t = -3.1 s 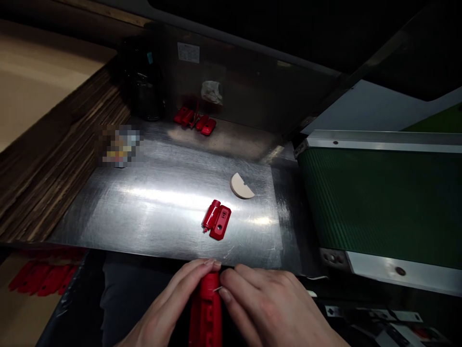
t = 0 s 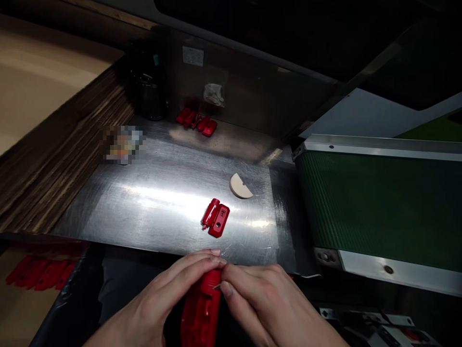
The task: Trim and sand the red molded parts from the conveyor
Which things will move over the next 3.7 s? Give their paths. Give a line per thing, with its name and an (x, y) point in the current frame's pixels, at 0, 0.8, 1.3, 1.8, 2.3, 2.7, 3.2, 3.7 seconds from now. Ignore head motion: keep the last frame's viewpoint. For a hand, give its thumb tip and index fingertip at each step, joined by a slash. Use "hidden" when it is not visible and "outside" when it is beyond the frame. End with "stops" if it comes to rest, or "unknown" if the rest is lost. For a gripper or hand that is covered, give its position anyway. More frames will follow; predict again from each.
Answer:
red molded plastic hinge part: (201, 309) (198, 309) (197, 284) (185, 244) (165, 223) (159, 225) (155, 221) (150, 226)
metal trimming knife: (218, 286) (215, 281) (256, 220) (265, 227) (275, 235) stops
beige half-round sanding pad: (240, 188) (240, 188) (240, 188) (238, 181) (200, 233) (189, 238) (192, 220) (181, 238)
left hand: outside/(211, 266) outside/(207, 263) (193, 327)/(197, 238) (179, 268)/(181, 213) (179, 242)/(156, 200) (176, 242)/(148, 202) (172, 240)/(144, 200) (169, 241)/(141, 199)
right hand: (223, 283)/(224, 305) (219, 279)/(219, 299) (259, 221)/(253, 226) (237, 187)/(241, 181) (195, 241)/(193, 246) (189, 234)/(188, 240) (186, 235)/(185, 240) (181, 237)/(180, 239)

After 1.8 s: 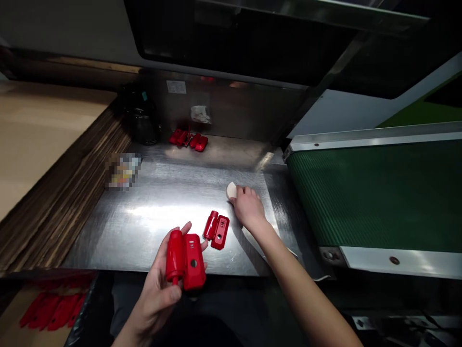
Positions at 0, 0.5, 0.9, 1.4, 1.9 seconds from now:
red molded plastic hinge part: (185, 260) (166, 243) (160, 245) (156, 241) (151, 247)
metal trimming knife: (260, 234) (270, 241) stops
beige half-round sanding pad: (233, 192) (195, 247) (185, 253) (186, 236) (177, 254)
left hand: (178, 284)/(180, 230) (179, 259)/(156, 221) (177, 259)/(149, 224) (172, 258)/(145, 223) (169, 259)/(142, 222)
right hand: (234, 197)/(237, 190) (195, 257)/(193, 261) (188, 250)/(189, 256) (185, 252)/(185, 256) (181, 254)/(180, 256)

